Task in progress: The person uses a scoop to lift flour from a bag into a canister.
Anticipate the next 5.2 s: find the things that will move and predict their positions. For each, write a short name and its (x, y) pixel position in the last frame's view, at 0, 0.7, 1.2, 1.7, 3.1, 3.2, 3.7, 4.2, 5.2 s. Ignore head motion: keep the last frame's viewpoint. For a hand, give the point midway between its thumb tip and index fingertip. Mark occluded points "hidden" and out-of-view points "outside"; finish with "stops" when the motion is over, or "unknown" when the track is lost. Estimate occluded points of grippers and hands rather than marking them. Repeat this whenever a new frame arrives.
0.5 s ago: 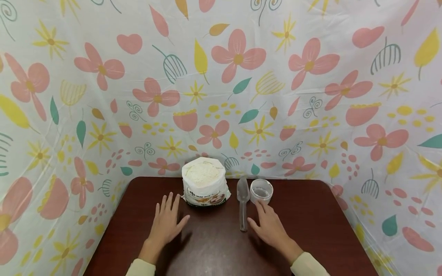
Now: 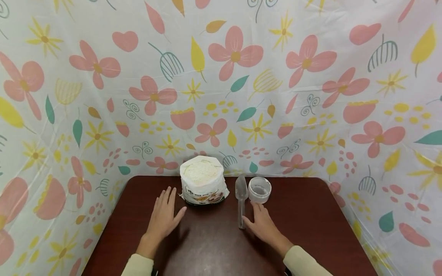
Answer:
left hand: (187, 198) (185, 187) (184, 179) (184, 172) (189, 170) stops

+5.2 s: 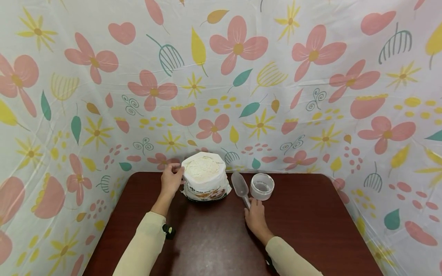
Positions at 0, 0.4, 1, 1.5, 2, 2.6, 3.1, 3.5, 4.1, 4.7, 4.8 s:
clear plastic scoop: (244, 194) (245, 196) (245, 198) (247, 197) (250, 194) (253, 188) (258, 177) (263, 168) (263, 158) (259, 152) (257, 151)
right hand: (255, 204) (256, 205) (256, 207) (260, 206) (268, 203) (273, 195) (279, 184) (283, 176) (286, 164) (281, 153) (281, 152)

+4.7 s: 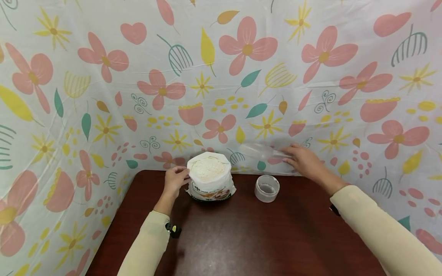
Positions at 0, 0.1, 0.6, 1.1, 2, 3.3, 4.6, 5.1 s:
clear plastic scoop: (265, 153) (263, 153) (255, 152) (248, 152) (235, 155) (230, 159) (226, 163) (223, 164)
right hand: (288, 155) (287, 154) (279, 153) (272, 152) (257, 149) (249, 152) (241, 160) (237, 163)

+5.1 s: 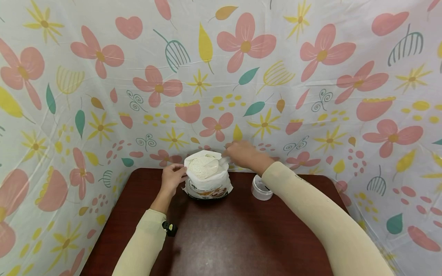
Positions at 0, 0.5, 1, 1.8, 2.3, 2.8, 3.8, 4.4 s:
clear plastic scoop: (220, 163) (218, 162) (219, 162) (221, 162) (220, 161) (221, 162) (227, 159) (241, 161)
right hand: (235, 161) (232, 163) (234, 163) (240, 159) (241, 160) (242, 163) (250, 162) (264, 166)

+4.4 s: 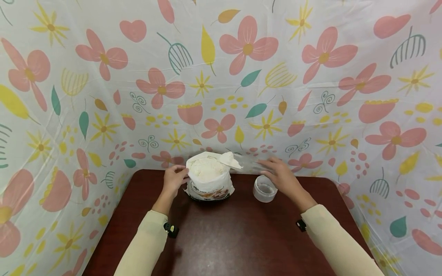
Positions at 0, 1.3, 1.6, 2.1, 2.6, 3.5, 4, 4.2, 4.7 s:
clear plastic scoop: (242, 163) (278, 175) (281, 180) (285, 180) (284, 182) (278, 181) (276, 181) stops
right hand: (266, 167) (302, 182) (305, 185) (308, 183) (305, 183) (298, 179) (294, 178) (292, 176) (291, 175)

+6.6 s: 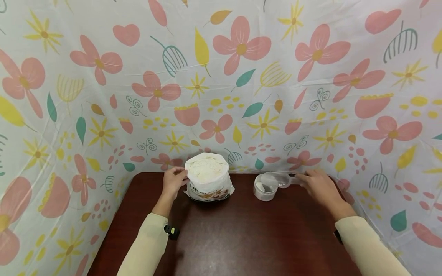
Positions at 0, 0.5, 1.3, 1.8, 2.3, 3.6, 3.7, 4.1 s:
clear plastic scoop: (285, 180) (284, 182) (282, 179) (275, 168) (265, 160) (239, 152) (237, 153) (231, 154)
right hand: (304, 181) (305, 189) (305, 186) (299, 174) (289, 161) (261, 148) (260, 147) (254, 146)

